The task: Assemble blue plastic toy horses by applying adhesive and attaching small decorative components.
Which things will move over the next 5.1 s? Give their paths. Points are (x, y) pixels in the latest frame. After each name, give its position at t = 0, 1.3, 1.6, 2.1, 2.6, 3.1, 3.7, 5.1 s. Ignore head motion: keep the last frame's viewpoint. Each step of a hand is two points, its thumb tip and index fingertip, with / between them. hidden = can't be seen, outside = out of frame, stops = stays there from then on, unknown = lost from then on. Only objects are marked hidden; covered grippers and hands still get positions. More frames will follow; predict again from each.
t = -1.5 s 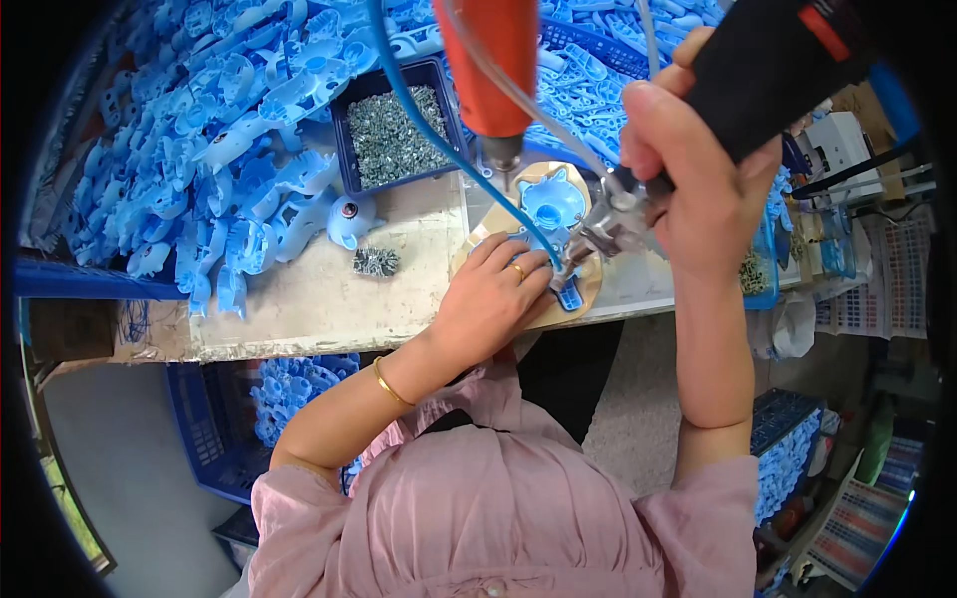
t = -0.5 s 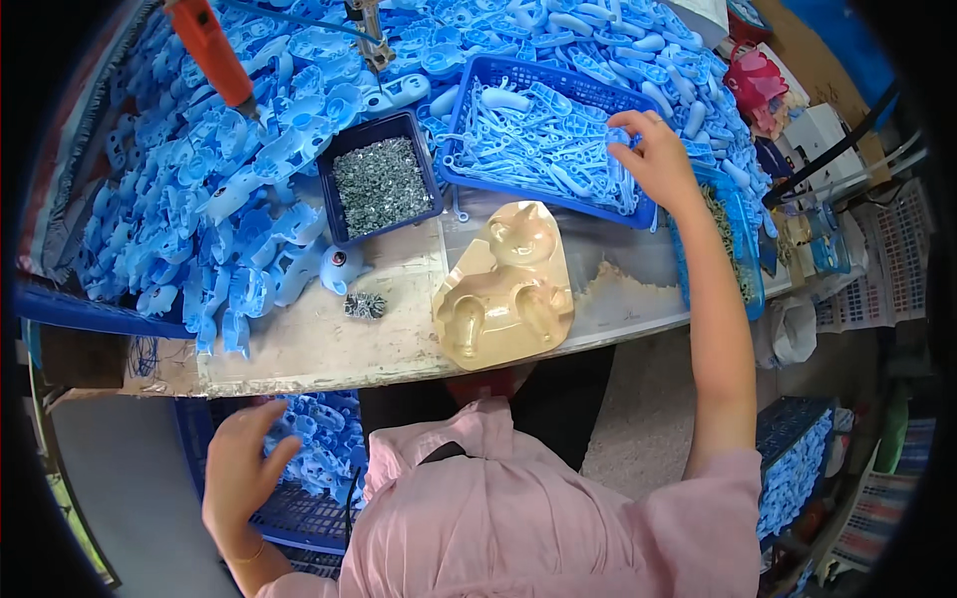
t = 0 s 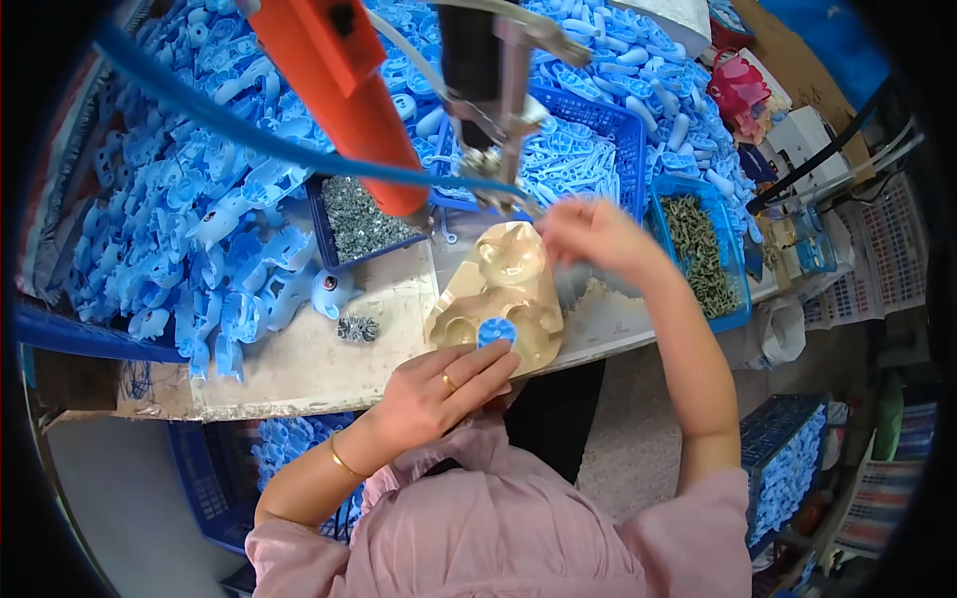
blue horse body shell: (244, 311) (244, 311) (244, 311) (379, 430) (497, 303) stops
blue horse leg piece: (495, 333) (459, 360) stops
left hand: (496, 385)/(513, 359) (354, 353)/(345, 332) (263, 340)/(246, 327) (351, 446)/(372, 419) (471, 363)/(446, 283) (472, 366)/(453, 288) (465, 363)/(455, 296) (503, 365)/(514, 343)
right hand: (545, 219)/(540, 228) (526, 314)/(521, 297) (503, 328)/(498, 319) (444, 413)/(414, 366) (507, 347)/(489, 327) (522, 349)/(486, 329) (595, 183)/(591, 174) (687, 246)/(689, 238)

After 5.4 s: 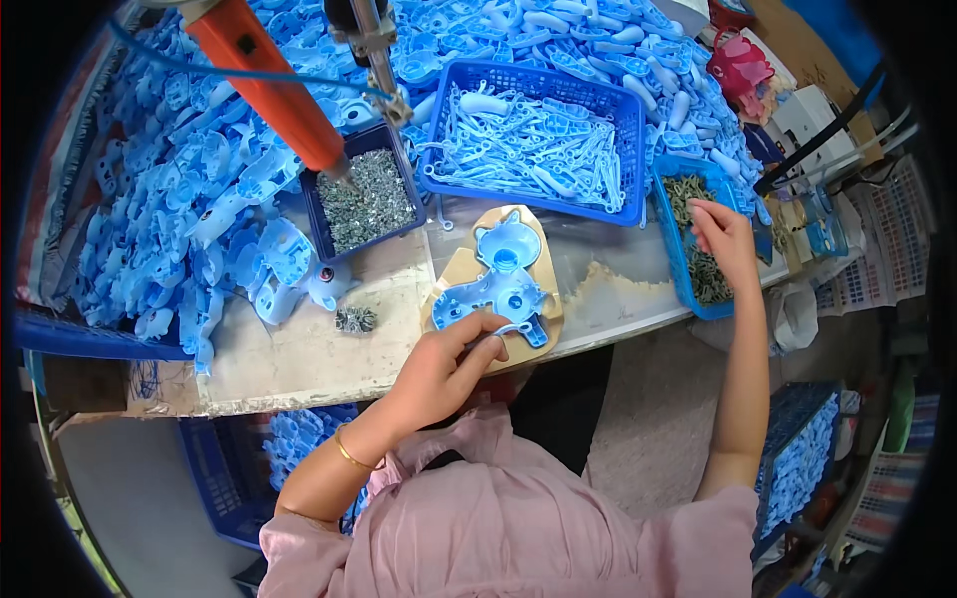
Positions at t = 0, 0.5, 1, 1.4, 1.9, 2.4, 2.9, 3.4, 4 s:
orange electric screwdriver: (269, 82) (269, 82) (269, 82) (269, 82) (269, 82) (269, 82) (280, 112) (424, 83) (459, 90)
thin blue plastic lever with ring: (510, 327) (518, 321) (517, 348) (492, 306) (491, 303) (494, 304) (476, 307) stops
small metal spring: (692, 208) (528, 301) (528, 339) (521, 295) (519, 289) (515, 290) hidden hidden hidden
left hand: (495, 343)/(504, 330) (513, 327)/(505, 324) (510, 350)/(511, 343) (481, 337)/(468, 286) (469, 316)/(459, 287) (468, 314)/(459, 310) (413, 290)/(407, 281) (360, 216)/(357, 216) (442, 281)/(431, 274)
right hand: (693, 212)/(684, 206) (543, 303)/(528, 297) (537, 331)/(529, 333) (525, 302)/(519, 279) (522, 293)/(521, 275) (526, 296)/(522, 283) (202, 223)/(211, 114) (309, 194)/(324, 163) (335, 201)/(349, 175)

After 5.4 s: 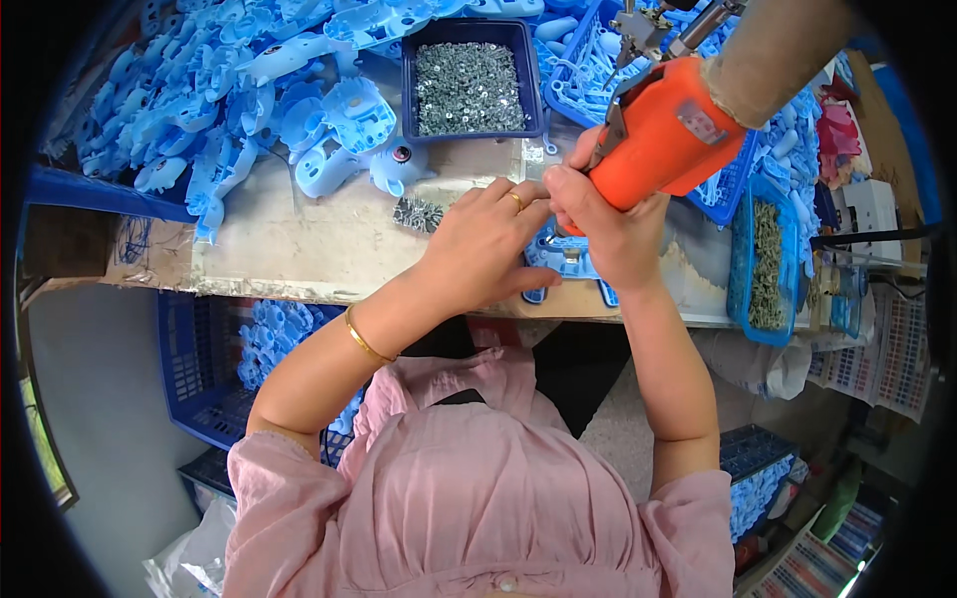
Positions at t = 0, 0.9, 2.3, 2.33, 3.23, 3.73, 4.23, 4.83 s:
orange electric screwdriver: (668, 138) outside stops
black screwdriver with feed hoses: (658, 22) (658, 22) (832, 99) (828, 87) outside stops
blue horse body shell: (568, 251) (568, 251) (609, 234) (610, 237) hidden hidden hidden hidden
blue horse leg piece: hidden hidden hidden hidden (635, 108) (607, 244) (552, 241) (546, 255)
left hand: (545, 277)/(548, 210) (545, 274)/(546, 245) (589, 287)/(593, 270) (590, 290)/(594, 272) (465, 302)/(489, 239) (553, 287)/(586, 262) (514, 293)/(544, 264) (534, 306)/(552, 284)

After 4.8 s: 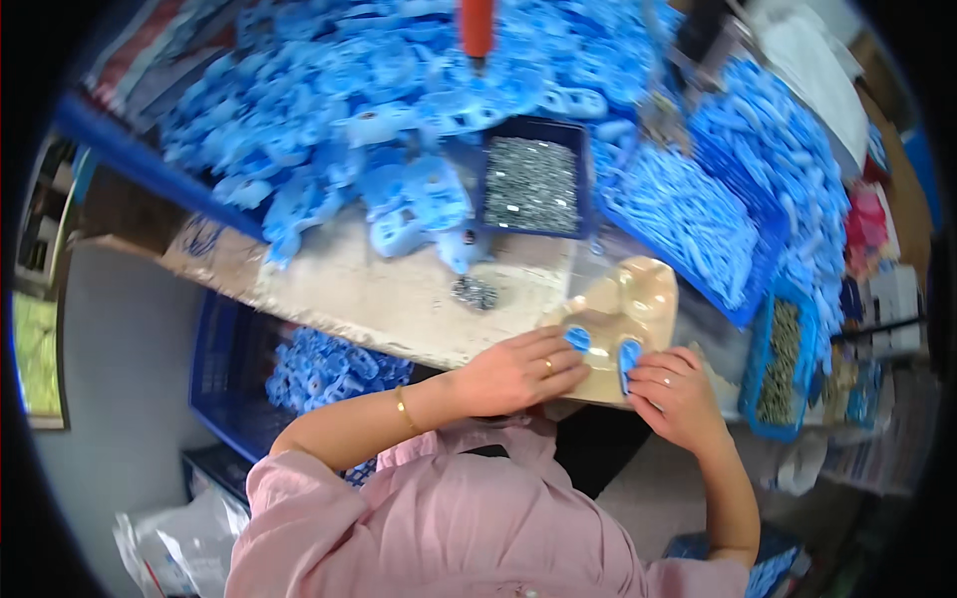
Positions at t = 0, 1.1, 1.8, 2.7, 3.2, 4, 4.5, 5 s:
blue horse body shell: hidden (297, 195) (628, 320) (611, 323) stops
blue horse body shell with eye: hidden (382, 166) (362, 157) stops
blue horse leg piece: (576, 342) (564, 365) stops
thin blue plastic lever with ring: hidden hidden hidden hidden hidden (693, 313) (641, 339) (631, 346)
left hand: (560, 384)/(578, 368) (247, 192)/(267, 166) (571, 365)/(575, 279) (561, 372)/(584, 300) (560, 370)/(579, 302) (620, 352)/(648, 295) (622, 353)/(634, 326) (612, 359)/(614, 342)
right hand: (632, 400)/(633, 391) (600, 382)/(600, 370) (623, 372)/(613, 351) (608, 376)/(585, 348) (722, 255)/(722, 250) (686, 314)/(689, 305) (782, 308)/(791, 305) (786, 332)/(788, 318)

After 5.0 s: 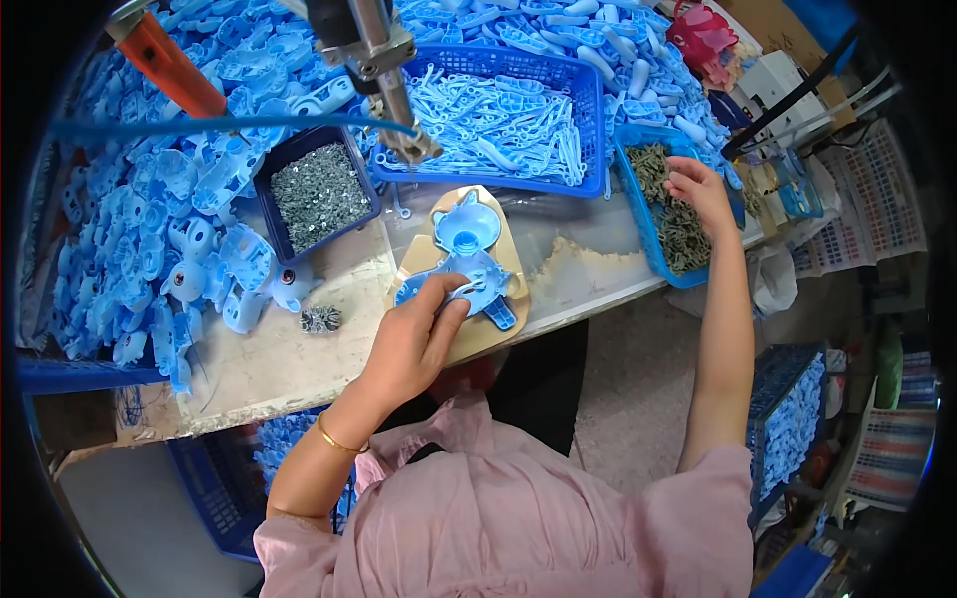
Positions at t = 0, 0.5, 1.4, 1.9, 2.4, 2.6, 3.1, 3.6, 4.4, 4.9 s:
orange electric screwdriver: (172, 69) (172, 69) (172, 69) (172, 69) (172, 69) (172, 69) (172, 69) (255, 62) (345, 107) (373, 114)
thin blue plastic lever with ring: (468, 286) (490, 286) (480, 314) (452, 291) (452, 292) (454, 290) (447, 293) stops
small metal spring: (667, 176) (561, 237) (491, 303) (483, 269) (478, 276) (477, 269) hidden hidden hidden hidden
left hand: (461, 308)/(459, 290) (482, 298)/(480, 295) (484, 318)/(482, 313) (439, 313)/(418, 273) (435, 306)/(424, 292) (436, 300)/(424, 297) (384, 271)/(374, 262) (329, 219)/(330, 219) (407, 279)/(390, 271) (423, 293)/(405, 273)
right hand: (669, 176)/(665, 163) (579, 231)/(559, 219) (495, 300)/(485, 296) (486, 277)/(482, 259) (487, 286)/(479, 273) (488, 277)/(482, 263) (189, 146)/(219, 50) (227, 118)/(249, 79) (300, 201)/(298, 160) (322, 218)/(318, 179)

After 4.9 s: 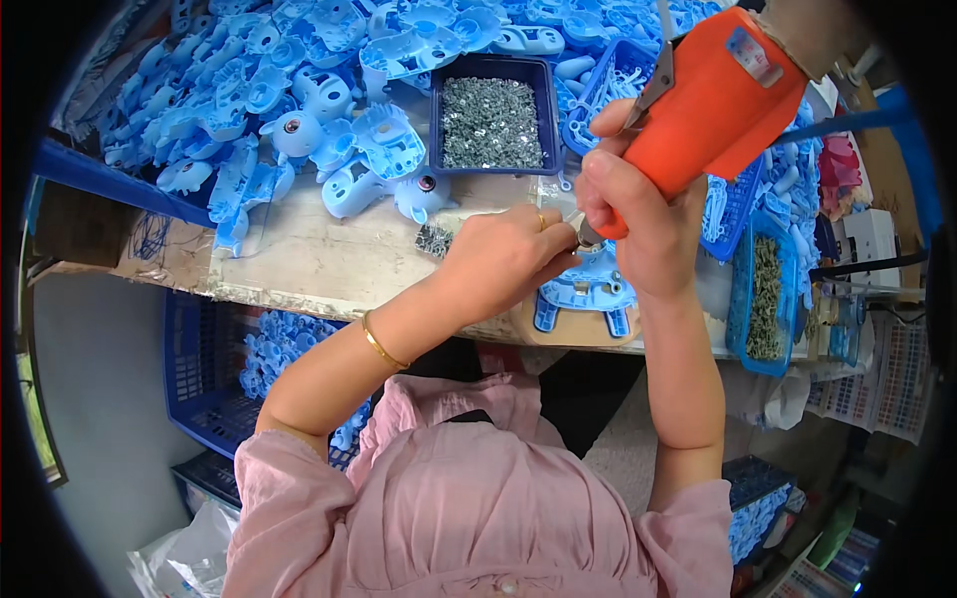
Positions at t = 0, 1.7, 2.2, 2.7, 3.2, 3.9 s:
orange electric screwdriver: (703, 117) outside stops
black screwdriver with feed hoses: hidden (662, 26) (817, 183) (815, 203) (768, 100) outside
blue horse body shell: (588, 281) (588, 281) (588, 281) (588, 281) (559, 344) hidden
blue horse leg piece: (618, 321) (618, 321) (618, 321) (618, 321) (541, 411) hidden
left hand: (572, 270)/(565, 243) (562, 324)/(568, 291) (591, 320)/(605, 295) (581, 311)/(592, 297) (508, 381)/(523, 354) (506, 360)/(535, 307)

